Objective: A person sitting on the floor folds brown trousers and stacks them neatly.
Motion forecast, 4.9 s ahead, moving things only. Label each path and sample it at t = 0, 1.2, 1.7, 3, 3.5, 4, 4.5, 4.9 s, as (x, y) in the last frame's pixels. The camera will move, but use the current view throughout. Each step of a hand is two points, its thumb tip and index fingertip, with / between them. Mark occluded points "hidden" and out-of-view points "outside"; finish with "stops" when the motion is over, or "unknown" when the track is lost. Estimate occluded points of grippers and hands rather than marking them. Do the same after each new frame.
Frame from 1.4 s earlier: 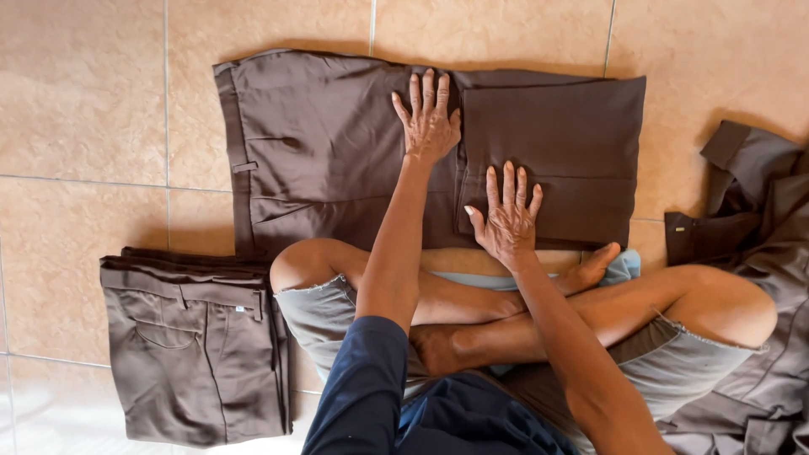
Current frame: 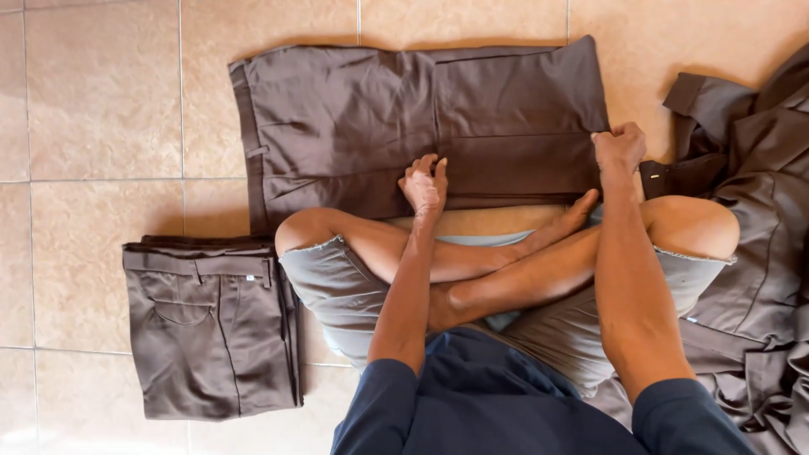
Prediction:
brown trousers: (423, 133) (427, 128) (450, 123) (433, 116) (425, 116) (417, 119) (424, 124) (370, 137)
left hand: (446, 161)/(437, 160) (438, 169)/(431, 162) (453, 171)/(444, 156) (481, 200)/(489, 202) (366, 150)/(363, 156) (334, 159)/(330, 165) (359, 157)/(346, 162) (384, 97)/(376, 71)
right hand: (597, 135)/(610, 133) (600, 123)/(610, 129) (637, 102)/(648, 105) (513, 138)/(530, 131) (483, 167)/(487, 158) (502, 165)/(522, 155) (487, 153)/(503, 140) (464, 70)/(439, 64)

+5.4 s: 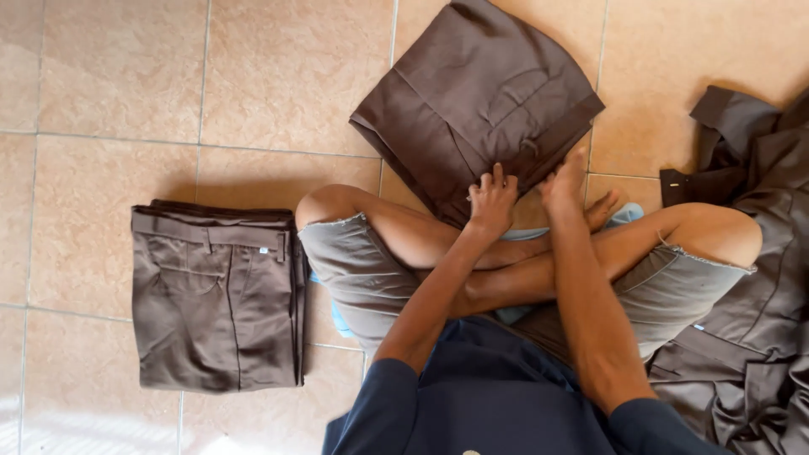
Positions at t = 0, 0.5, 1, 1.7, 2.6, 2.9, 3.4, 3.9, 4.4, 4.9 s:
brown trousers: (478, 107) (501, 100) (474, 95) (476, 98) (497, 100) (500, 100) (497, 96) (467, 90) (461, 87) (474, 109)
left hand: (508, 188)/(513, 172) (393, 131)/(366, 127) (433, 187)/(421, 194) (416, 157)/(409, 161) (392, 137)/(385, 141) (378, 139)/(379, 141) (400, 138)/(387, 154) (380, 134)/(377, 136) (430, 146)/(397, 123) (439, 157)/(402, 120)
right hand: (583, 122)/(571, 136) (563, 142)/(590, 132) (573, 102)/(594, 79) (569, 123)/(601, 118) (526, 196)/(540, 200) (544, 194)/(555, 201) (534, 168)/(550, 180) (548, 125)/(579, 113) (563, 98)/(574, 93) (553, 161)/(558, 126)

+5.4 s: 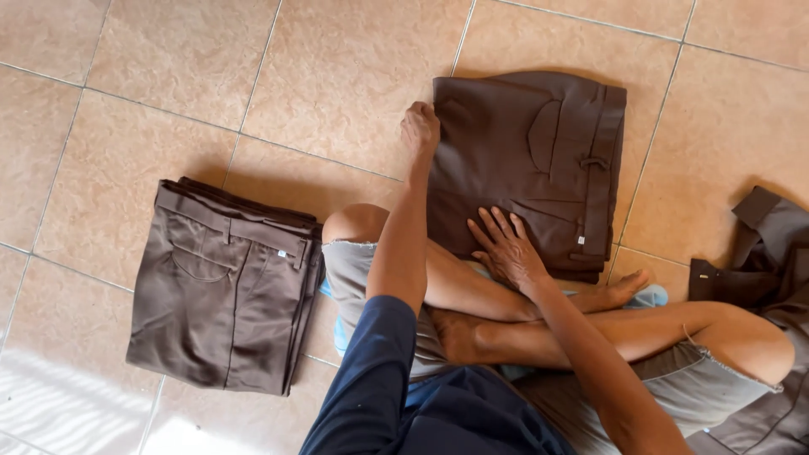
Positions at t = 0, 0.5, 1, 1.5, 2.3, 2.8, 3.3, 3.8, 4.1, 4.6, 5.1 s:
brown trousers: (525, 171) (517, 168) (515, 165) (525, 162) (542, 154) (545, 159) (545, 167) (547, 165) (551, 164) (553, 160) (548, 167)
left hand: (430, 106)/(431, 109) (433, 81)/(424, 79) (471, 191)/(459, 156) (456, 181)/(435, 161) (458, 150)/(446, 151) (463, 154)/(450, 155) (473, 155)/(453, 146) (474, 158)/(451, 157) (485, 166)/(469, 135) (477, 161)/(452, 134) (475, 156)/(454, 144)
right hand: (475, 252)/(469, 220) (475, 249)/(473, 216) (585, 204)/(618, 201) (608, 213)/(641, 213) (610, 211)/(626, 219) (625, 197)/(633, 211) (618, 195)/(634, 200) (615, 192)/(637, 198) (615, 200)/(634, 204) (618, 192)/(639, 198) (618, 192)/(646, 192)

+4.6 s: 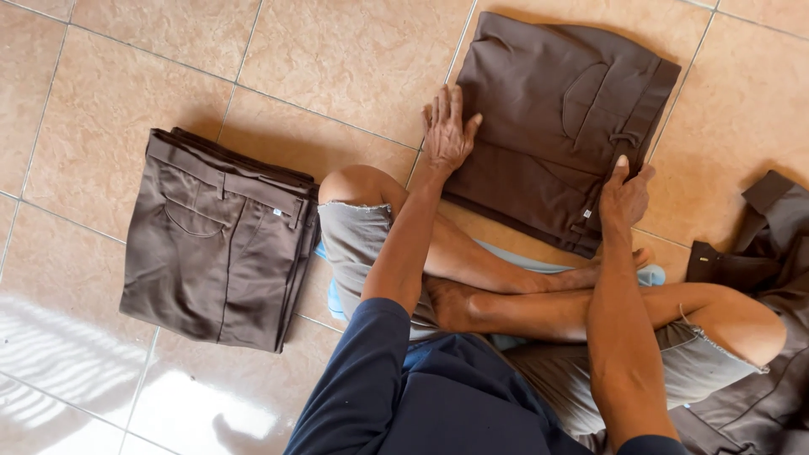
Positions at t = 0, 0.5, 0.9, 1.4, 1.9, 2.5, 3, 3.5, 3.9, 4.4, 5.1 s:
brown trousers: (556, 129) (551, 137) (549, 137) (471, 94) (212, 188) (174, 283) (191, 283) (214, 252) stops
left hand: (482, 118)/(458, 88) (479, 116)/(459, 102) (476, 118)/(463, 100) (335, 149)/(319, 119) outside (69, 452)/(68, 443) (116, 395)/(123, 401) (123, 354)/(77, 378) (212, 230)/(177, 220) (558, 245)/(565, 221) outside
right hand: (621, 159)/(641, 166) (621, 158)/(648, 161) (623, 162)/(646, 152) (575, 108)/(578, 74) (136, 218)/(91, 185) (137, 256)/(123, 227) (164, 251)/(151, 226) (169, 213)/(150, 183) (342, 161)/(354, 132) (671, 292)/(728, 293) outside

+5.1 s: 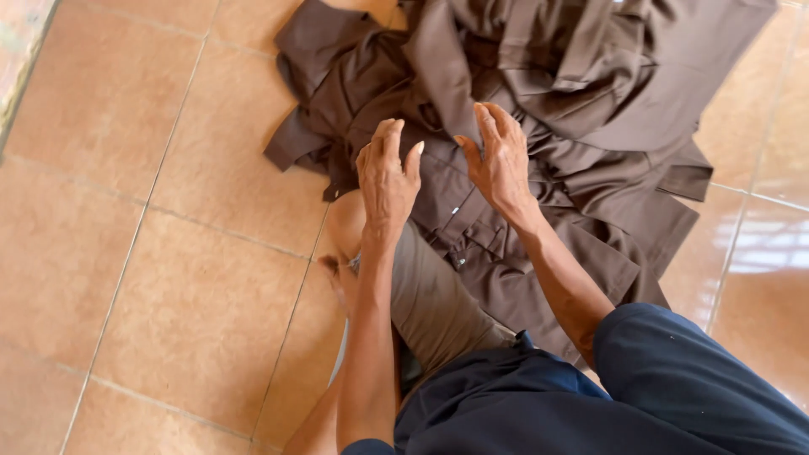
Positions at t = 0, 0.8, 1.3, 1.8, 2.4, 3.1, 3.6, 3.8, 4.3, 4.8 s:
brown trousers: (607, 57) (607, 57) outside outside (531, 72) (272, 232) (134, 387) (219, 350) (244, 339) (188, 394)
left hand: (422, 143)/(399, 120) outside outside (481, 56)/(463, 37) (423, 155)/(403, 134) (177, 391)/(149, 402) outside (226, 454)/outside (285, 398)/(248, 447) (241, 408)/(214, 419)
right hand: (456, 139)/(477, 105) outside (531, 63)/(537, 47) (492, 105)/(513, 45) (447, 144)/(445, 120) (220, 299)/(162, 283) (142, 448)/outside (257, 380)/(219, 371) (322, 317)/(275, 292) (234, 395)/(221, 396)

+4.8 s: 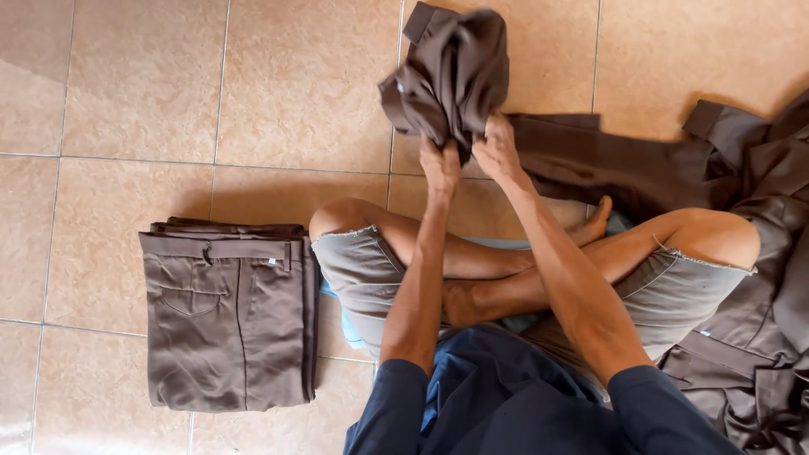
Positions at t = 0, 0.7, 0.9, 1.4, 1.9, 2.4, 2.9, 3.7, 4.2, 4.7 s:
brown trousers: (461, 88) (504, 122) (500, 132) (463, 153) (468, 137) (469, 127) (470, 129) (467, 125) stops
left hand: (454, 142)/(436, 120) (468, 169)/(418, 121) (458, 206)/(448, 174) (379, 155)/(355, 123) (360, 119)/(357, 107) (448, 175)/(416, 140) (439, 153)/(421, 127) (428, 169)/(424, 132) (452, 182)/(454, 145) (531, 167)/(524, 117)
right hand: (474, 134)/(469, 121) (481, 220)/(482, 214) (516, 156)/(545, 109) (517, 167)/(543, 137) (568, 130)/(576, 127) (531, 172)/(545, 177) (509, 184)/(519, 193) (545, 158)/(551, 147) (546, 160)/(554, 143) (539, 170)/(536, 157)

